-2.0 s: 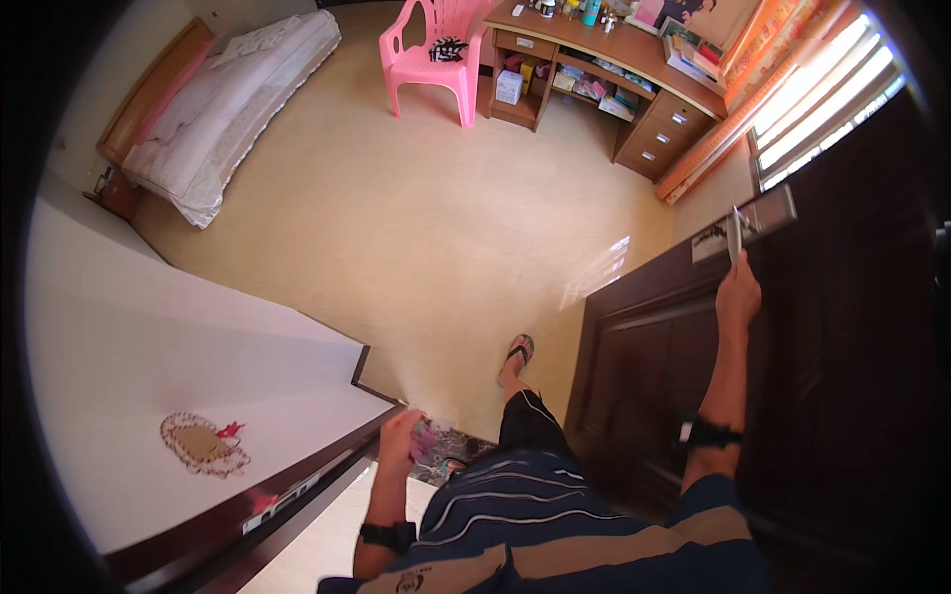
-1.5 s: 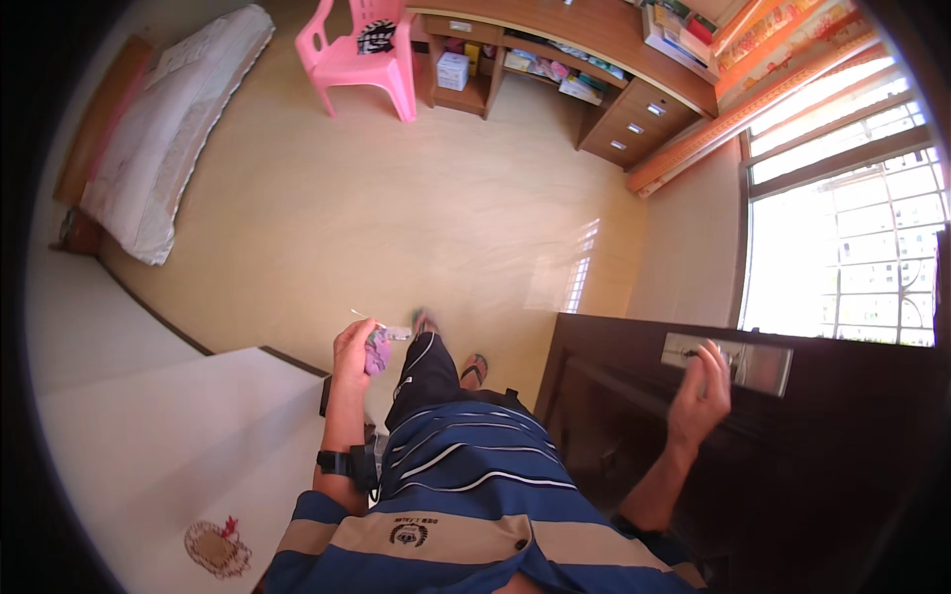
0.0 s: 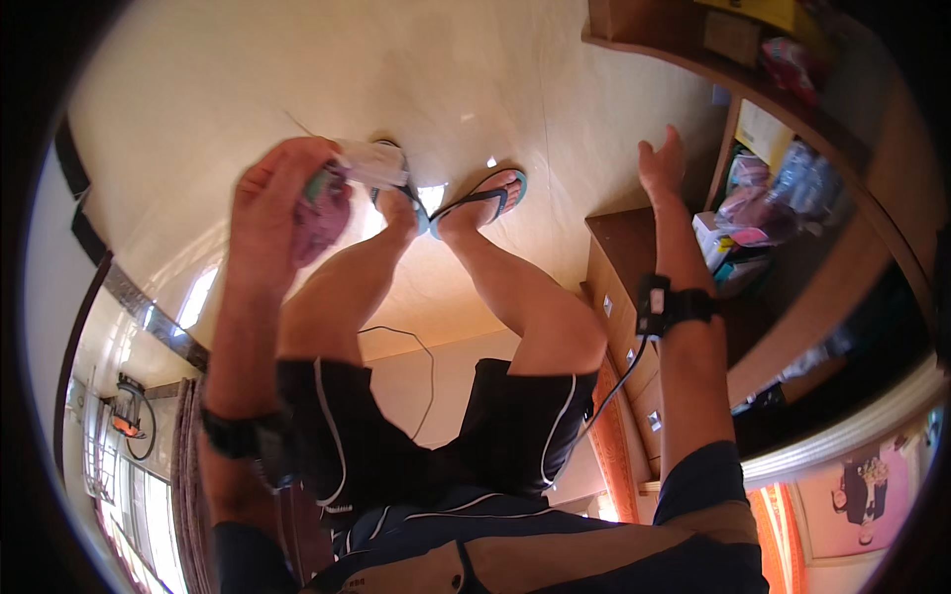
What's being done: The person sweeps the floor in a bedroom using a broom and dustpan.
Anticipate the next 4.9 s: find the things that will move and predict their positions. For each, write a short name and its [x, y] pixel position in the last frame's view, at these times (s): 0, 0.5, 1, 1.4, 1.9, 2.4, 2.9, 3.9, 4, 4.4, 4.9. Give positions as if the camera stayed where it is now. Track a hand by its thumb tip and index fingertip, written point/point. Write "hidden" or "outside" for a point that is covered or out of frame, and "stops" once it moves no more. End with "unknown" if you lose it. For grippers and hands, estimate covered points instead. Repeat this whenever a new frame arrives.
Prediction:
purple and green cloth: [319, 208] [284, 127] [167, 238] [208, 215] [321, 162] [435, 238] [414, 410] outside hidden hidden hidden
small clear bag of cotton swabs: [371, 163] [332, 106] [207, 175] [245, 155] [353, 113] hidden hidden hidden hidden hidden hidden
single cotton swab: [299, 123] [284, 62] hidden hidden hidden hidden hidden hidden hidden hidden hidden
small card with colorful squares: hidden [720, 90] [704, 95] [693, 99] [673, 103] [589, 115] [628, 361] hidden hidden hidden hidden
left hand: [306, 134]/[328, 141] [273, 82]/[290, 95] [171, 191]/[156, 164] [170, 170]/[191, 162] [294, 118]/[306, 128] [432, 196]/[435, 206] [392, 372]/[398, 370] unknown
right hand: [644, 135]/[668, 119] [685, 102]/[705, 95] [693, 87]/[707, 87] [691, 95]/[702, 92] [674, 90]/[687, 79] [605, 119]/[609, 105] [639, 326]/[649, 273] unknown

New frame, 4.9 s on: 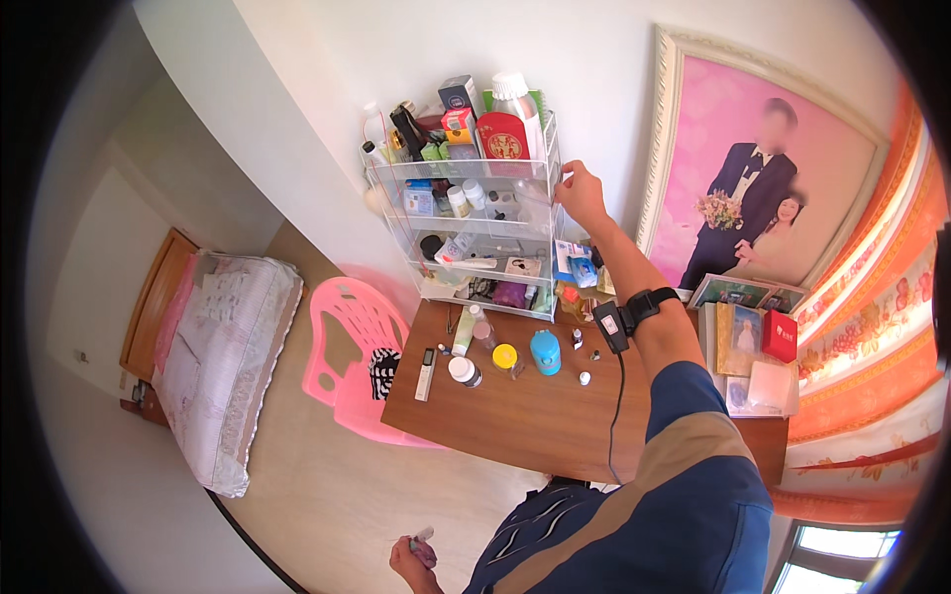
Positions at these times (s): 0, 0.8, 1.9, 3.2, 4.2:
purple and green cloth: [423, 552] [432, 529] outside hidden hidden
small clear bag of cotton swabs: [423, 535] [432, 502] outside hidden hidden
left hand: [405, 535]/[412, 542] [408, 512]/[417, 511] outside unknown
right hand: [559, 184]/[563, 171] [504, 374]/[505, 379] outside unknown

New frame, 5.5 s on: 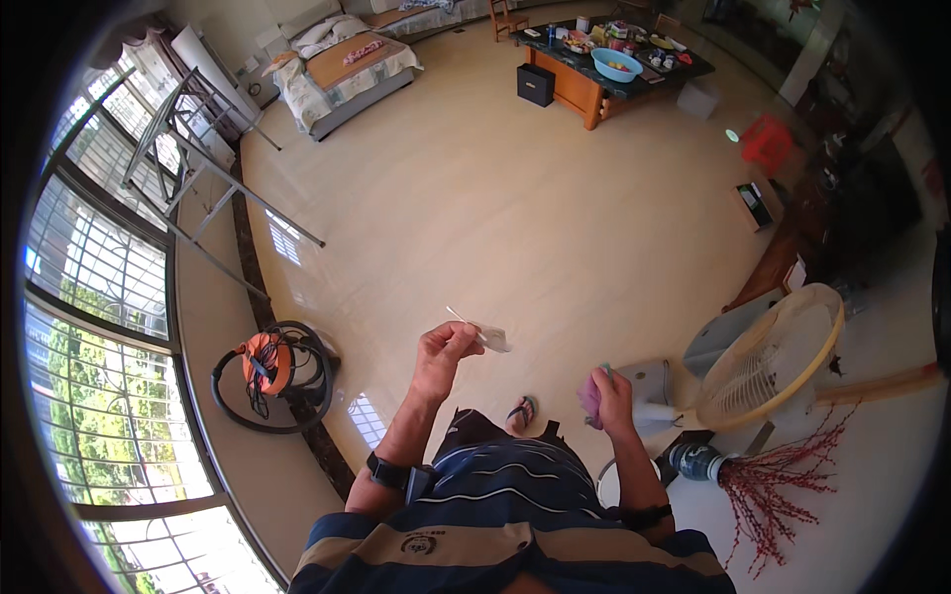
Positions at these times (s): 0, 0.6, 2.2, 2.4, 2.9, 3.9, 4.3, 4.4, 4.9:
purple and green cloth: [593, 395] [616, 210] [741, 88] [753, 83] [759, 72] [767, 72] [758, 68] [757, 67] [740, 51]
small clear bag of cotton swabs: [493, 339] [586, 146] [695, 50] [704, 50] [705, 49] [702, 63] stops
single cotton swab: [453, 313] hidden [682, 54] [690, 52] hidden hidden [683, 57] hidden hidden
left hand: [473, 324]/[482, 330] [575, 159]/[580, 168] [684, 56]/[687, 59] [693, 53]/[694, 57] [694, 52]/[695, 55] [693, 67]/[693, 69] [687, 58]/[686, 61] [685, 55]/[683, 58] [706, 59]/[705, 65]
right hand: [602, 367]/[597, 383] [612, 218]/[613, 222] [746, 109]/[746, 109] [757, 100]/[756, 102] [764, 87]/[762, 88] [771, 83]/[772, 86] [763, 80]/[763, 82] [762, 79]/[763, 81] [745, 63]/[743, 64]

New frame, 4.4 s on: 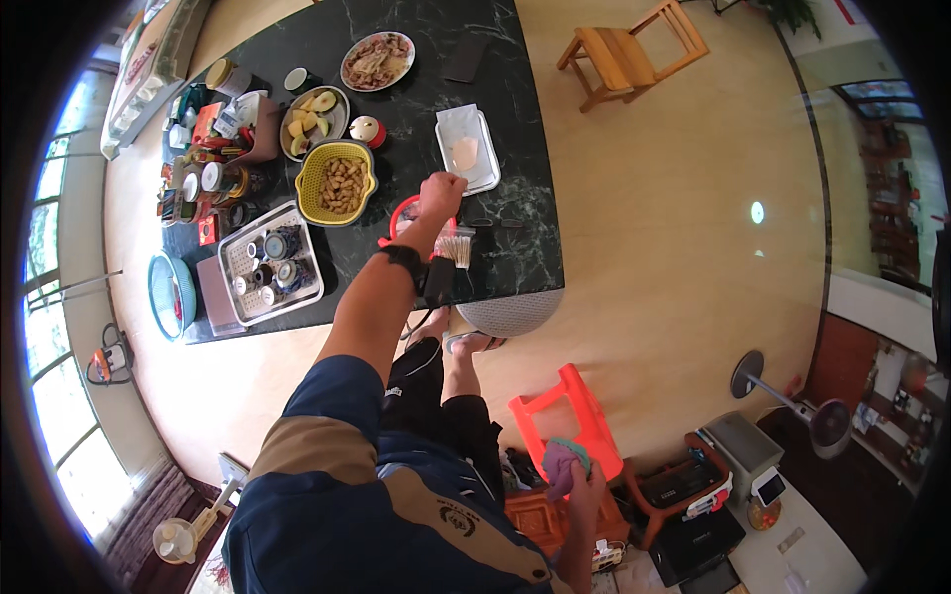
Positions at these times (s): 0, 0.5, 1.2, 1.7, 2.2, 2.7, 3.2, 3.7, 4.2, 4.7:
purple and green cloth: [563, 465] [551, 403] [604, 339] [725, 381] [718, 303] [526, 105] [524, 75] hidden hidden hidden
left hand: [463, 179]/[459, 182] [502, 245]/[494, 251] [568, 303]/[576, 320] [692, 352]/[679, 336] [699, 275]/[699, 275] [515, 126]/[510, 133] [670, 155]/[673, 159] [737, 86]/[732, 89] [792, 92]/[787, 93] [836, 124]/[831, 123]
right hand: [577, 460]/[574, 461] [562, 409]/[566, 393] [608, 351]/[608, 338] [717, 373]/[716, 364] [722, 370]/[722, 360] [773, 299]/[767, 296] [790, 252]/[783, 258] [803, 238]/[797, 237] [824, 221]/[819, 220] [832, 227]/[829, 225]

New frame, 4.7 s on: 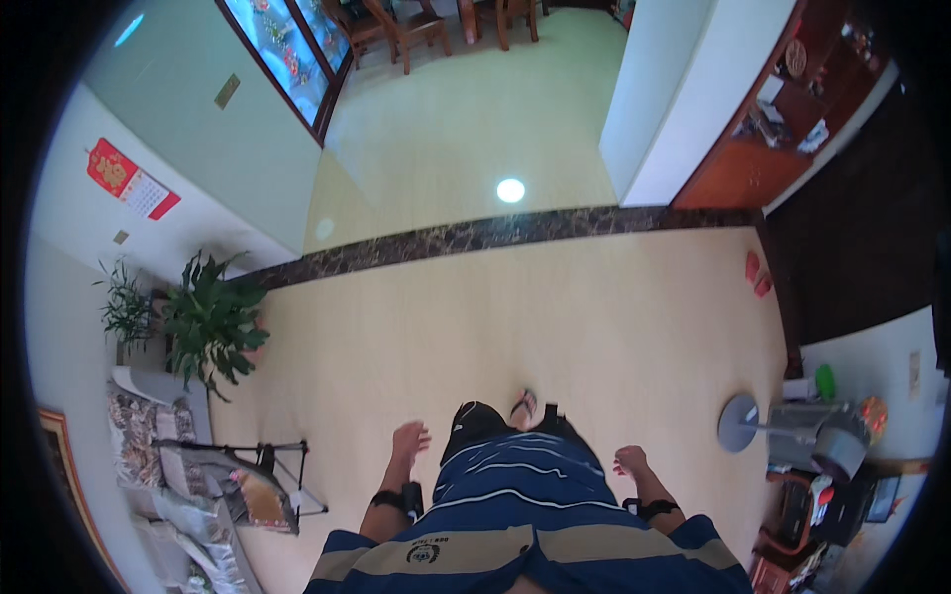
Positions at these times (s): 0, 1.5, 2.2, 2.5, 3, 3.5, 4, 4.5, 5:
left hand: [419, 422]/[421, 421] [474, 117]/[477, 118] [528, 19]/[528, 22] [528, 22]/[529, 24] outside/[560, 2] outside outside outside outside
right hand: [614, 448]/[610, 451] [607, 92]/[606, 94] [610, 66]/[610, 68] [621, 30]/[620, 31] outside outside outside outside outside

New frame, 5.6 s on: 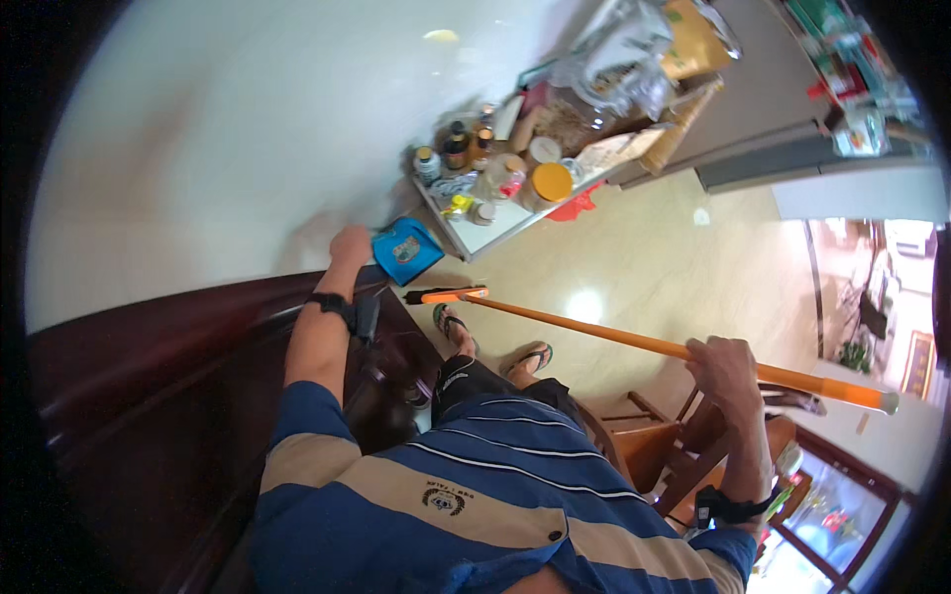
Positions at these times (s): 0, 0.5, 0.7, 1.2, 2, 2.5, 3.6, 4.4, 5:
orange broom: [624, 337] [707, 377] [733, 381] [785, 379] [805, 369] [796, 334] [835, 271] [852, 223] [850, 198]
blue long-handled dustpan: [406, 251] [440, 299] [479, 314] [623, 258] [771, 259] [811, 269] [834, 227] [843, 193] [844, 170]
left hand: [360, 238]/[360, 236] [379, 304]/[374, 297] [429, 316]/[429, 318] [631, 257]/[623, 256] [809, 254]/[804, 255] [844, 257]/[840, 258] [860, 228]/[857, 229] [866, 198]/[865, 199] [864, 171]/[863, 172]
right hand: [692, 362]/[699, 354] [768, 410]/[770, 407] [783, 412]/[785, 409] [823, 402]/[826, 400] [834, 397]/[837, 398] [818, 353]/[814, 356] [854, 291]/[853, 292] [870, 249]/[869, 250] [873, 218]/[872, 220]

